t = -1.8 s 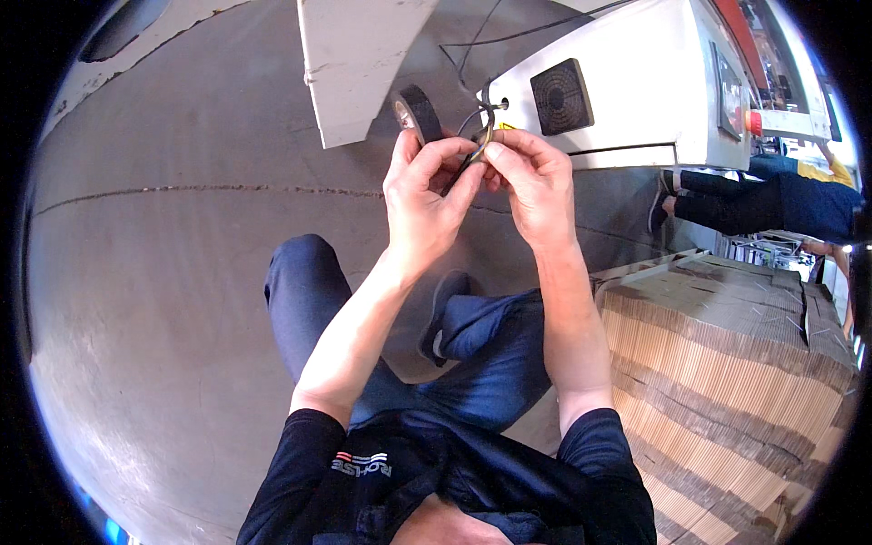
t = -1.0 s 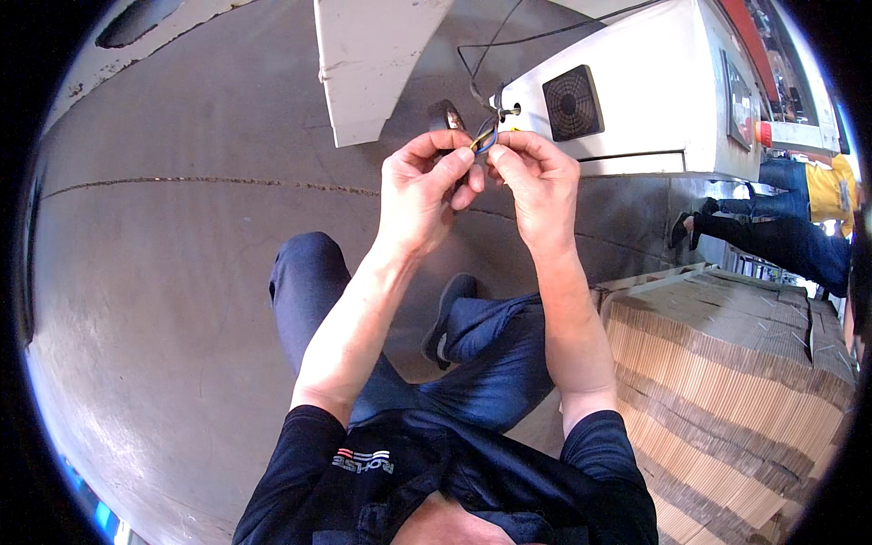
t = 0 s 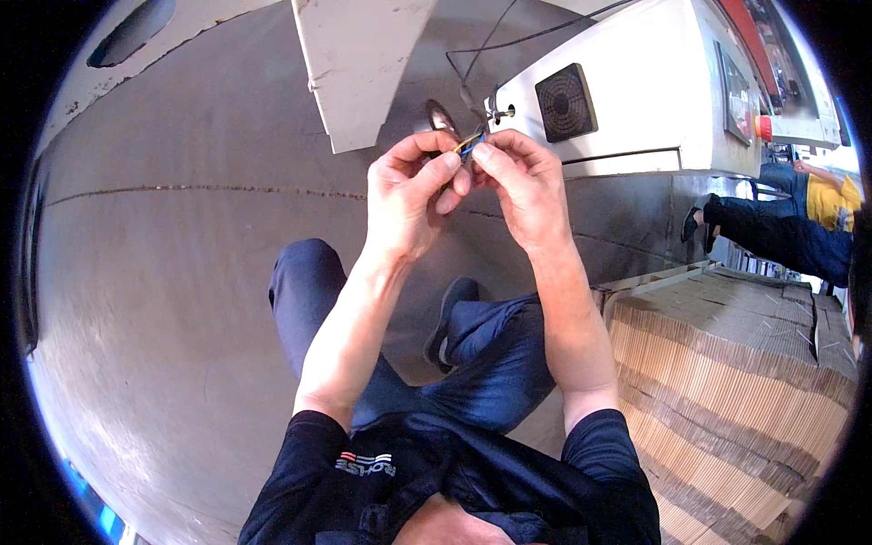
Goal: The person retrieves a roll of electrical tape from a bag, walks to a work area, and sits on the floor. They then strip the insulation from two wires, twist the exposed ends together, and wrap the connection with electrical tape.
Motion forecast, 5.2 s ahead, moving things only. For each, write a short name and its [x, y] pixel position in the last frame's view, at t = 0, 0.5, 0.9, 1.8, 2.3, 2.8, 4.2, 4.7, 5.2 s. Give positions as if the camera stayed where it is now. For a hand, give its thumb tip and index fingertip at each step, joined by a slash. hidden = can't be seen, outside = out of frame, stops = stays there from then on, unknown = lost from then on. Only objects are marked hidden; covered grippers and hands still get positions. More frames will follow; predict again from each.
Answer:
black electrical tape roll: [440, 119] [403, 109] [410, 113] [387, 114] [376, 121] [363, 129] [383, 150] [396, 136] [400, 121]
black cable with yellow and blue wires: [471, 143] [465, 147] [462, 157] [451, 172] [448, 174] [442, 181] [441, 193] [447, 185] [450, 184]
left hand: [452, 156]/[456, 146] [452, 159]/[451, 148] [448, 168]/[449, 159] [433, 182]/[433, 168] [433, 180]/[432, 166] [430, 185]/[424, 172] [423, 195]/[428, 188] [428, 187]/[429, 174] [430, 181]/[428, 168]
right hand: [478, 151]/[475, 152] [478, 153]/[469, 149] [467, 159]/[467, 144] [453, 180]/[462, 165] [460, 169]/[461, 169] [454, 181]/[458, 174] [441, 178]/[443, 197] [439, 167]/[441, 191] [443, 175]/[440, 193]

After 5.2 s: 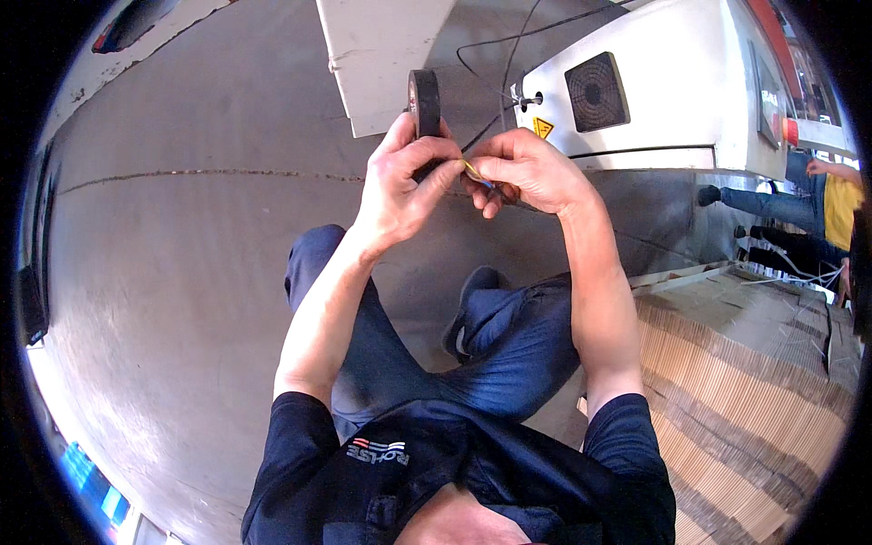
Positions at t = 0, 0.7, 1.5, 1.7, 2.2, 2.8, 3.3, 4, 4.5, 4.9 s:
black electrical tape roll: [424, 105] [410, 105] [418, 96] [412, 92] [424, 97] [414, 99] [427, 101] [423, 116] [416, 117] [438, 117]
black cable with yellow and blue wires: [476, 172] [472, 131] [472, 136] [468, 135] [470, 131] [454, 141] [465, 146] [471, 133] [464, 130] [457, 123]
left hand: [455, 168]/[453, 154] [452, 140]/[454, 142] [467, 148]/[459, 142] [458, 145]/[453, 131] [458, 141]/[457, 138] [446, 146]/[444, 144] [454, 135]/[459, 139] [456, 144]/[462, 144] [447, 135]/[456, 135] [440, 134]/[451, 133]
right hand: [469, 162]/[465, 180] [473, 139]/[472, 140] [476, 152]/[480, 138] [473, 147]/[477, 132] [480, 143]/[483, 127] [464, 150]/[464, 139] [478, 141]/[476, 134] [488, 133]/[478, 130] [487, 135]/[476, 133] [486, 134]/[469, 128]

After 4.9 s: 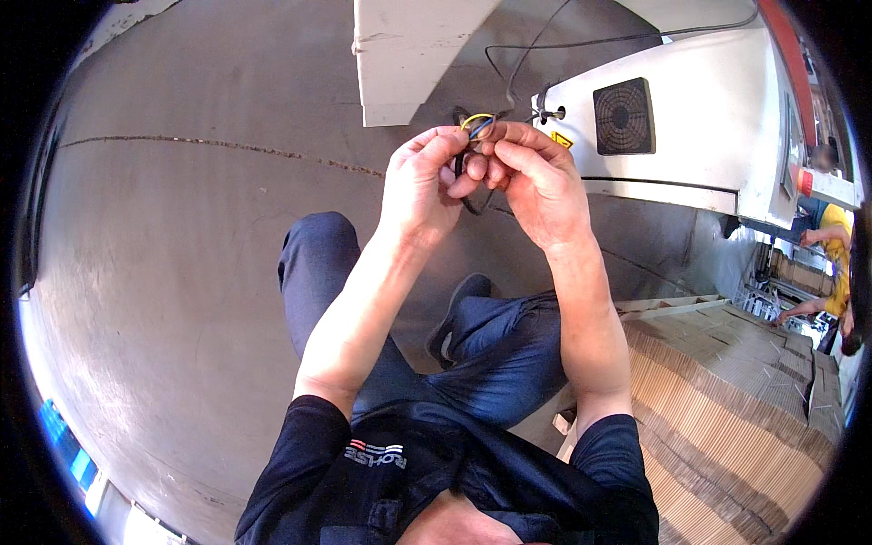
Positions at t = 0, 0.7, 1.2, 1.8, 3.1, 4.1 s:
black electrical tape roll: [459, 117] [431, 103] [431, 118] [455, 127] [399, 139] [422, 125]
black cable with yellow and blue wires: [478, 127] [487, 134] [480, 141] [473, 134] [494, 170] [500, 168]
left hand: [458, 135]/[470, 136] [473, 147]/[477, 147] [461, 140]/[468, 144] [451, 140]/[460, 146] [475, 193]/[474, 179] [476, 186]/[475, 170]
right hand: [507, 143]/[490, 134] [508, 143]/[491, 135] [491, 150]/[484, 151] [508, 141]/[488, 140] [496, 177]/[512, 179] [521, 161]/[517, 162]

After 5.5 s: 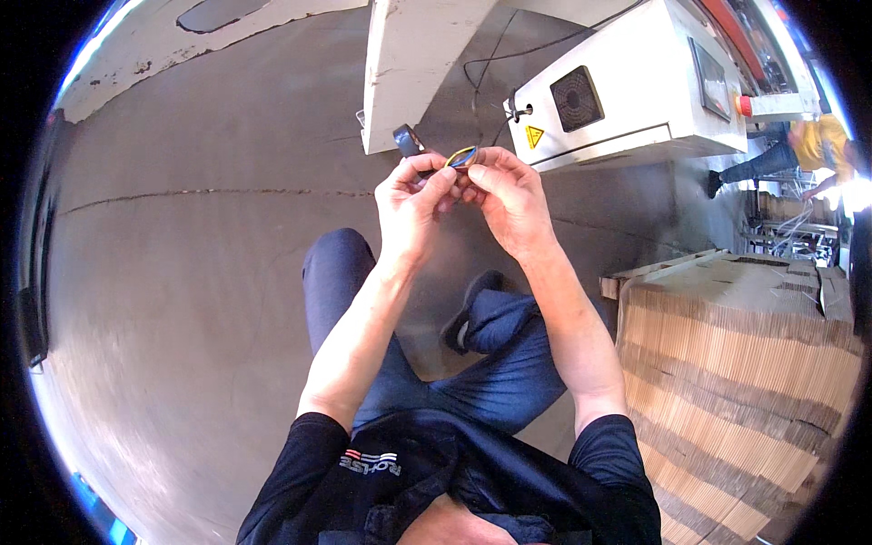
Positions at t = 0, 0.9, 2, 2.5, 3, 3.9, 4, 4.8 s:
black electrical tape roll: [407, 140] [445, 124] [434, 128] [409, 125] [405, 127] [394, 125] stops
black cable with yellow and blue wires: [462, 158] [487, 140] [466, 147] [466, 147] [461, 152] [450, 149] stops
left hand: [448, 170]/[446, 162] [467, 155]/[477, 164] [449, 150]/[448, 145] [452, 164]/[450, 160] [446, 165]/[445, 160] [439, 158]/[433, 153] [438, 157]/[433, 151] [435, 142]/[430, 138]
right hand: [475, 170]/[468, 160] [492, 149]/[494, 147] [470, 160]/[476, 145] [471, 155]/[480, 144] [466, 158]/[462, 150] [456, 155]/[448, 162] [454, 156]/[448, 164] [447, 153]/[455, 159]

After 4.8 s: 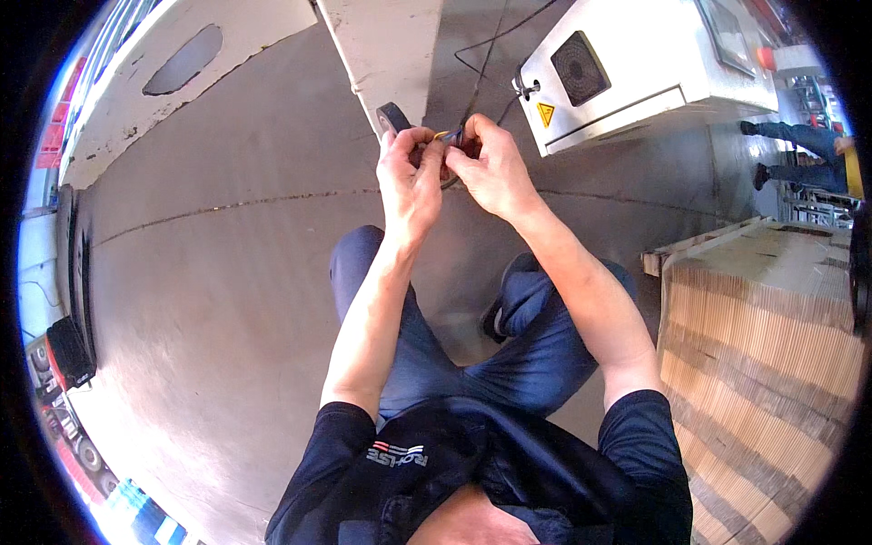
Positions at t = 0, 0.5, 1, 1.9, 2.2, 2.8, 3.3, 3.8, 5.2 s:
black electrical tape roll: [394, 120] [412, 112] [400, 110] [430, 97] [421, 106] [395, 106] [423, 119] [429, 126] [411, 128]
black cable with yellow and blue wires: [450, 138] [465, 129] [458, 130] [474, 122] [471, 125] [464, 132] [460, 137] [475, 143] [467, 154]
left hand: [434, 136]/[430, 132] [452, 142]/[454, 138] [443, 141]/[443, 138] [461, 139]/[460, 132] [468, 150]/[463, 135] [444, 137]/[443, 130] [453, 148]/[453, 144] [457, 149]/[461, 149] [457, 155]/[457, 155]
right hand: [448, 146]/[459, 150] [468, 132]/[466, 134] [456, 141]/[459, 140] [472, 132]/[471, 139] [474, 133]/[473, 132] [457, 154]/[446, 137] [467, 142]/[465, 145] [487, 145]/[484, 145] [475, 162]/[477, 154]

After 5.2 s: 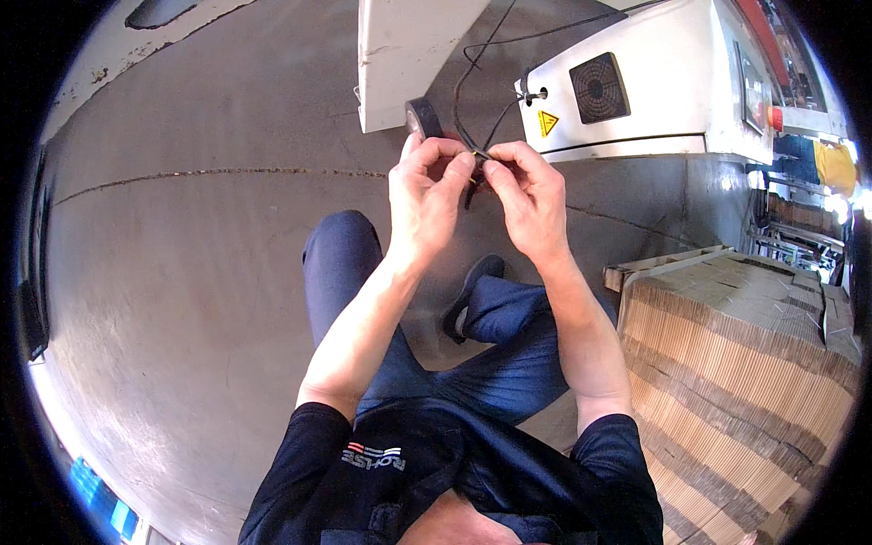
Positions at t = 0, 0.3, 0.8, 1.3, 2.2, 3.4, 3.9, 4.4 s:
black electrical tape roll: [422, 119] [428, 117] [451, 147] [451, 147] [460, 143] [453, 156] [448, 158] [444, 156]
black cable with yellow and blue wires: [480, 157] [480, 154] [537, 126] [516, 123] [510, 120] [505, 133] [497, 132] [500, 140]
left hand: [469, 157]/[467, 156] [470, 151]/[469, 151] [451, 185]/[437, 132] [471, 183]/[461, 156] [472, 175]/[467, 150] [472, 191]/[464, 166] stops
right hand: [487, 167]/[489, 159] [495, 159]/[491, 158] [542, 137]/[536, 124] [482, 173]/[494, 143] [488, 158]/[492, 146] [492, 161]/[492, 150] [486, 161]/[486, 150] [486, 171]/[489, 158]

